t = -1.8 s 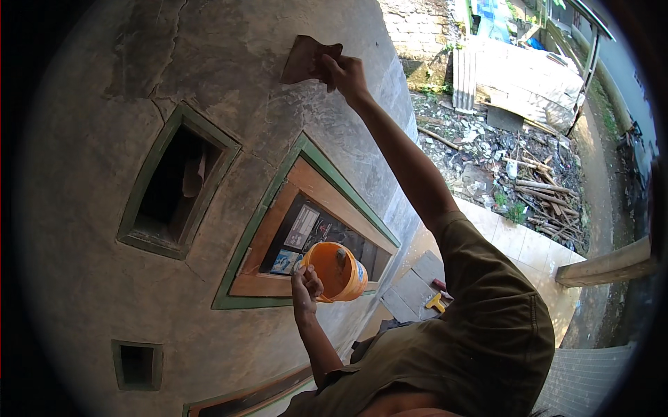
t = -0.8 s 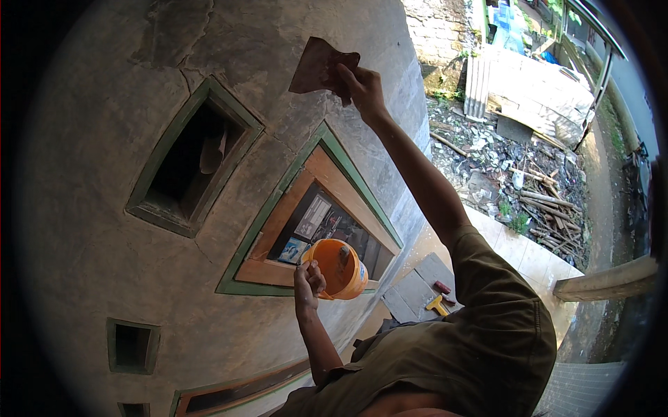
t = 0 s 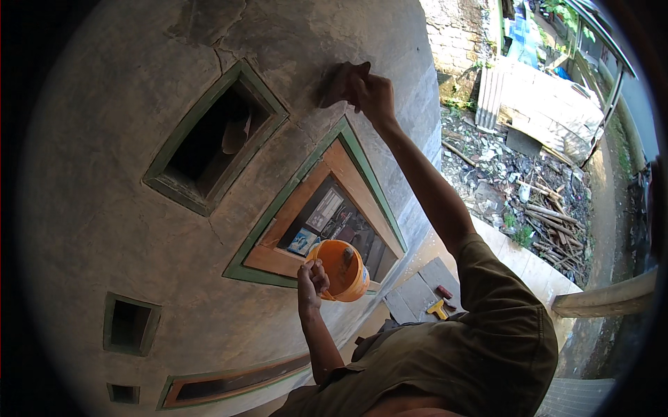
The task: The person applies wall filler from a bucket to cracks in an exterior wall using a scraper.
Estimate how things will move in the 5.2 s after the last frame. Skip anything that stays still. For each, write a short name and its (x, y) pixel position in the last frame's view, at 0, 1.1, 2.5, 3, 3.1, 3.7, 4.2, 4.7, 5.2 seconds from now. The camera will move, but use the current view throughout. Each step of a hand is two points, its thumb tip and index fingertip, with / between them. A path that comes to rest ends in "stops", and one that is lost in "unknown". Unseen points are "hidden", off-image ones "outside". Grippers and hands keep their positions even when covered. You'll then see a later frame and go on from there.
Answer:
orange plastic bucket: (339, 271) (335, 284) (344, 284) (347, 277) (344, 275) (332, 281) (328, 286) (330, 281) (329, 277)
reddish-brown plastic scraper: (342, 85) (334, 108) (267, 225) outside outside (152, 93) outside outside (340, 4)
left hand: (309, 259)/(319, 266) (302, 274)/(313, 281) (318, 275)/(327, 280) (327, 266)/(336, 270) (324, 266)/(333, 270) (308, 269)/(318, 275) (303, 274)/(313, 278) (304, 271)/(314, 276) (301, 266)/(312, 271)
right hand: (355, 74)/(352, 91) (344, 121)/(343, 114) (294, 233)/(283, 223) outside (236, 11)/(246, 11) (158, 86)/(162, 78) outside outside outside

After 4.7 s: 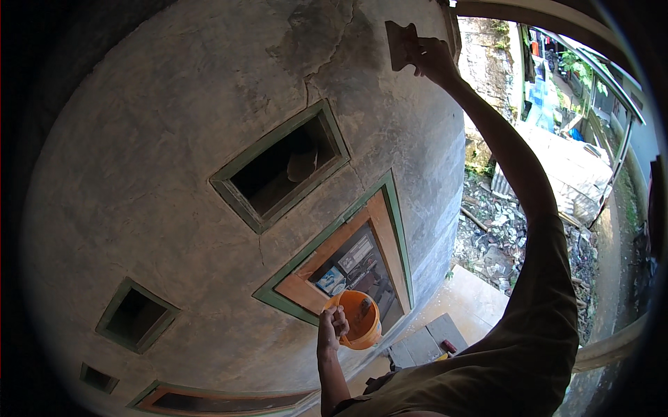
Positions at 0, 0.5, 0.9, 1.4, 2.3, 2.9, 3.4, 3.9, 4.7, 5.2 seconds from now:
orange plastic bucket: (355, 319) (355, 316) (351, 318) (356, 312) (351, 318) (347, 327) (346, 326) (352, 324) (385, 298) (405, 302)
reddish-brown plastic scraper: (402, 46) (407, 68) (410, 85) (350, 11) (290, 30) (399, 101) (410, 123) (419, 142) (418, 278) (410, 306)
left hand: (332, 306)/(340, 313) (330, 301)/(339, 307) (328, 301)/(336, 309) (331, 296)/(341, 303) (327, 305)/(337, 311) (323, 310)/(333, 316) (324, 313)/(332, 319) (332, 314)/(339, 320) (369, 285)/(382, 292) (399, 283)/(408, 291)
right hand: (403, 48)/(400, 51) outside (414, 68)/(413, 86) outside (324, 3)/(322, 27) (410, 92)/(405, 107) outside (429, 136)/(425, 150) (433, 283)/(429, 292) (415, 304)/(419, 308)

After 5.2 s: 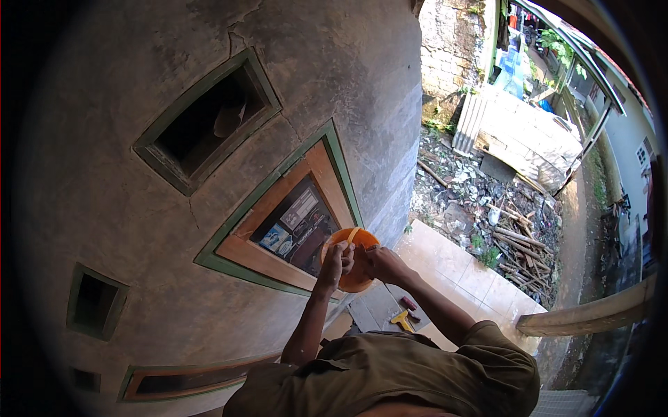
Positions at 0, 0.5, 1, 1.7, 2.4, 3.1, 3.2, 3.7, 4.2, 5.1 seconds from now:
orange plastic bucket: (352, 260) (370, 253) (364, 245) (360, 242) (340, 255) (324, 251) (325, 251) (321, 254) (327, 272) (313, 275)
reddish-brown plastic scraper: (360, 263) hidden hidden hidden (356, 238) (354, 219) (353, 219) (343, 152) outside outside
left hand: (345, 239)/(355, 248) (359, 236)/(366, 246) (353, 221)/(362, 231) (346, 214)/(356, 226) (324, 225)/(334, 236) (298, 223)/(313, 232) (299, 223)/(314, 232) (296, 228)/(312, 239) (303, 244)/(316, 256) (293, 251)/(308, 260)
right hand: (365, 261)/(370, 266) (356, 266)/(365, 256) (347, 256)/(349, 248) (347, 240)/(349, 234) (361, 238)/(364, 241) (373, 223)/(371, 219) (372, 222)/(371, 219) (373, 152)/(363, 156) outside outside

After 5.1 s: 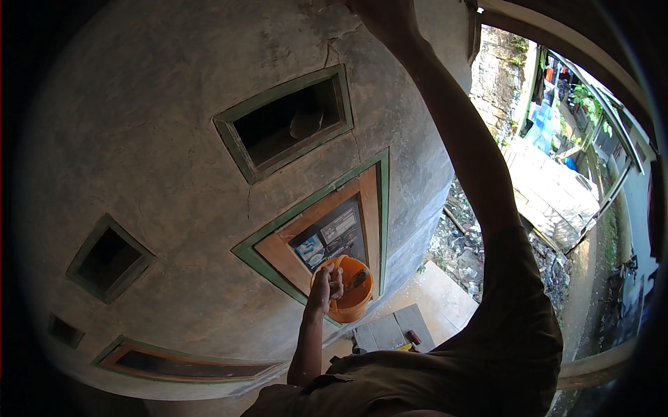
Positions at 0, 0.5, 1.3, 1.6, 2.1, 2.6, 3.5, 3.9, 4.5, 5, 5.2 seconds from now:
orange plastic bucket: (344, 289) (346, 290) (333, 300) (334, 302) (331, 297) (331, 296) (330, 299) (328, 302) (333, 300) (339, 303) (339, 305)
reddish-brown plastic scraper: (336, 4) (350, 16) (354, 28) (347, 48) (319, 26) (343, 75) (261, 39) (389, 41) (274, 56) (359, 36) (349, 39)
left hand: (330, 262)/(342, 273) (330, 268)/(341, 278) (316, 277)/(326, 288) (313, 280)/(323, 291) (312, 278)/(322, 288) (312, 275)/(323, 284) (304, 278)/(317, 287) (303, 280)/(313, 291) (305, 281)/(317, 289) (311, 283)/(323, 292) (313, 284)/(324, 293)
right hand: outside (362, 33)/(362, 20) (377, 62)/(367, 38) (381, 51)/(353, 42) (348, 43)/(339, 23) (374, 94)/(358, 75) (275, 64)/(283, 63) (401, 33)/(398, 40) (272, 85)/(272, 83) (378, 39)/(366, 33) (381, 52)/(365, 35)

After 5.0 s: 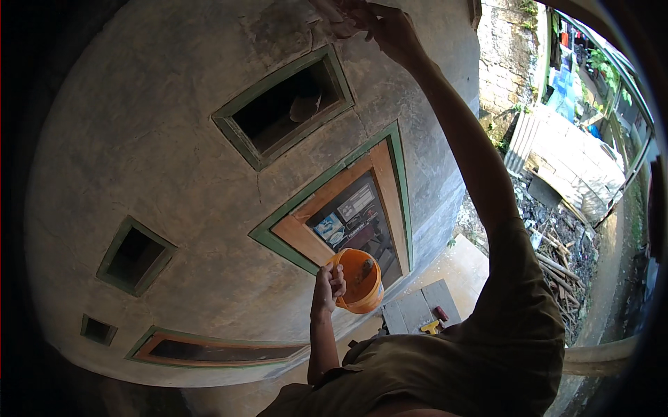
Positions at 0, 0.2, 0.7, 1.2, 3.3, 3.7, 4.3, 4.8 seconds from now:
orange plastic bucket: (356, 280) (356, 283) (352, 281) (349, 279) (342, 285) (336, 283) (352, 279) (347, 275)
reddish-brown plastic scraper: (339, 14) (328, 18) (308, 32) (337, 26) (244, 44) (299, 36) (349, 29) (222, 63)
left hand: (328, 261)/(340, 270) (330, 263)/(341, 271) (327, 262)/(338, 272) (326, 261)/(338, 269) (312, 267)/(325, 275) (308, 266)/(320, 273) (326, 259)/(337, 267) (321, 257)/(332, 265)
right hand: (358, 13)/(346, 9) (364, 25)/(342, 11) (345, 39)/(315, 30) (365, 33)/(349, 18) (242, 68)/(252, 71) (325, 23)/(329, 29) (353, 22)/(360, 30) (241, 75)/(251, 71)

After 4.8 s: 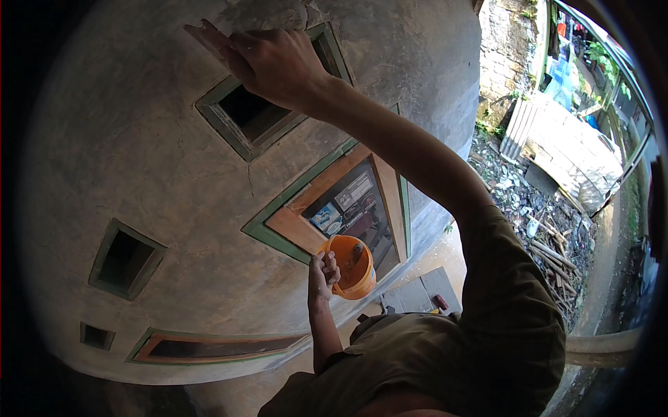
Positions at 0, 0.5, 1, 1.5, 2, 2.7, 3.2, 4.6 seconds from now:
orange plastic bucket: (349, 267) (345, 276) (352, 282) (353, 291) (346, 293) (350, 273) (357, 260) (380, 255)
reddish-brown plastic scraper: (213, 41) (404, 5) (291, 9) (284, 17) outside (360, 182) (389, 245) hidden
left hand: (322, 248)/(333, 256) (319, 257)/(330, 264) (323, 265)/(335, 273) (320, 276)/(333, 283) (318, 273)/(331, 280) (330, 255)/(342, 261) (341, 245)/(356, 251) (378, 238)/(384, 245)
right hand: (235, 53)/(246, 49) outside (296, 30)/(297, 25) (299, 7)/(295, 4) outside (372, 184)/(372, 187) (401, 252)/(400, 251) (377, 269)/(377, 260)

